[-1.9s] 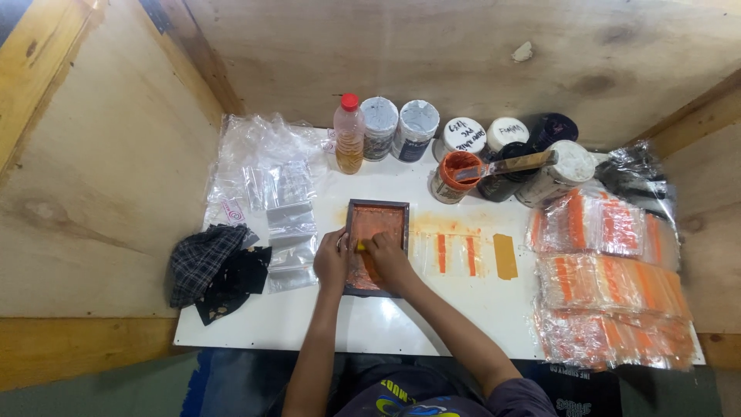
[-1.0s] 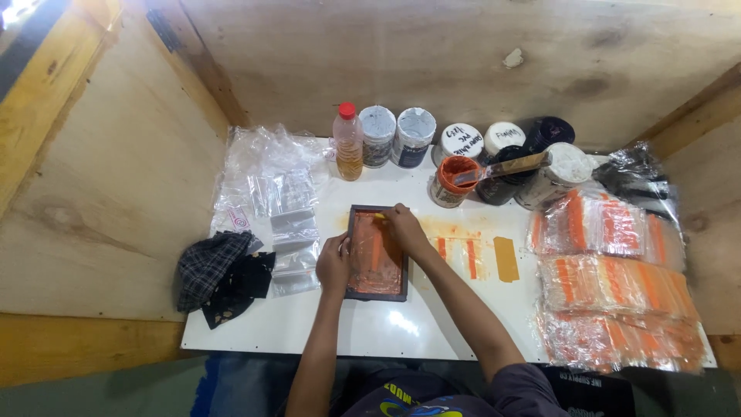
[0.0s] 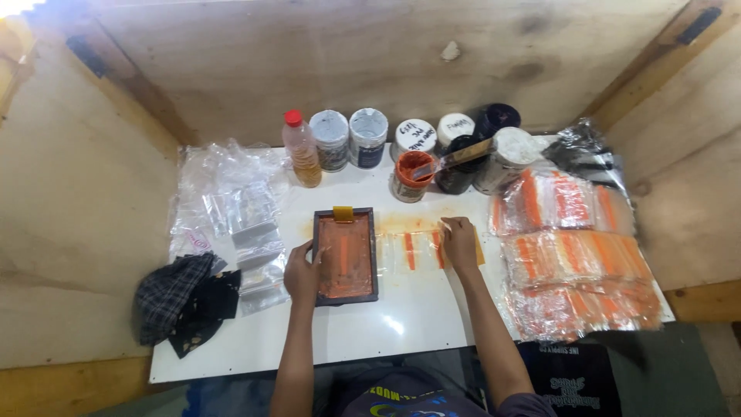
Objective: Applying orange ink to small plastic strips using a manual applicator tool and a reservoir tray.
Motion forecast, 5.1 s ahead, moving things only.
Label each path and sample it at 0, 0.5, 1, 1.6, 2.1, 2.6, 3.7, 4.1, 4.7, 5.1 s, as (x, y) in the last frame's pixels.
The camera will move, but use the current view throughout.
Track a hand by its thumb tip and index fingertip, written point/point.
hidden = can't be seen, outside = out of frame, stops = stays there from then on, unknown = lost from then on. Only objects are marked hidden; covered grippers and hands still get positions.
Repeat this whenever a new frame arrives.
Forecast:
dark-framed printing screen with orange ink: (345, 256) (342, 256) (342, 257) (325, 255) (285, 267) (282, 261) stops
small yellow squeegee: (343, 214) (343, 214) (341, 212) (316, 211) (274, 225) stops
plastic strip with orange stripes: (403, 250) (407, 251) (412, 249) (410, 249) (401, 248) (402, 249) (410, 249) (464, 239) (614, 248) (612, 245)
left hand: (324, 250)/(313, 243) (322, 250)/(312, 244) (319, 249)/(311, 243) (301, 254)/(292, 248) (260, 267)/(249, 262) (330, 244)/(324, 237) (348, 235)/(343, 222) (386, 227)/(382, 216) (516, 244)/(507, 228) (521, 246)/(520, 230)
right hand: (446, 228)/(442, 220) (443, 231)/(444, 232) (452, 229)/(451, 232) (456, 229)/(456, 232) (459, 230)/(458, 230) (460, 230)/(460, 229) (459, 247)/(465, 230) (522, 245)/(528, 225) (687, 239)/(702, 220) (674, 244)/(680, 227)

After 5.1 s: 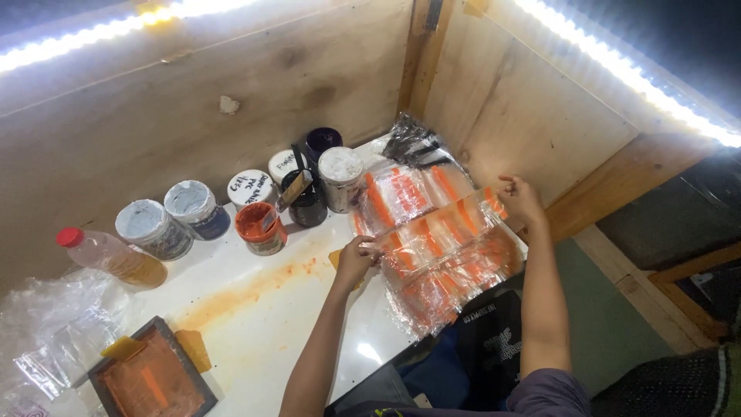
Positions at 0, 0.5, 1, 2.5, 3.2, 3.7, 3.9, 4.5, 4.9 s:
dark-framed printing screen with orange ink: (152, 379) (152, 379) (152, 379) (151, 390) (174, 378) (277, 334) (303, 315) (341, 277) (341, 277)
small yellow squeegee: (123, 349) (123, 349) (123, 349) (119, 352) (132, 345) (252, 292) (279, 275) (317, 242) (317, 242)
plastic strip with orange stripes: (440, 227) (436, 235) (432, 235) stops
left hand: (379, 257)/(375, 241) (383, 260)/(380, 247) (387, 261)/(380, 251) (119, 411)/(103, 412) (139, 402)/(124, 405) (243, 346)/(237, 339) (272, 325)/(265, 319) (276, 310)/(275, 299) (126, 394)/(71, 416)
right hand: (499, 196)/(498, 180) (488, 202)/(486, 193) (479, 218)/(473, 204) (324, 272)/(324, 274) (328, 273)/(323, 265) (335, 267)/(328, 260) (346, 263)/(336, 253) (280, 306)/(267, 296) (269, 323)/(255, 317)

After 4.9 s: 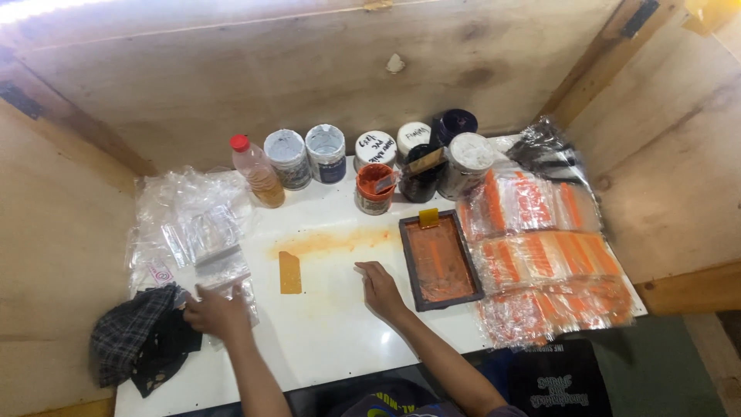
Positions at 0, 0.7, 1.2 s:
blank clear plastic strip: (225, 276) (236, 286) (346, 272)
left hand: (237, 287)/(197, 287) (224, 281)/(210, 277) (351, 276)/(330, 265)
right hand: (366, 276)/(355, 266) (368, 275)/(360, 264) (363, 282)/(369, 254)

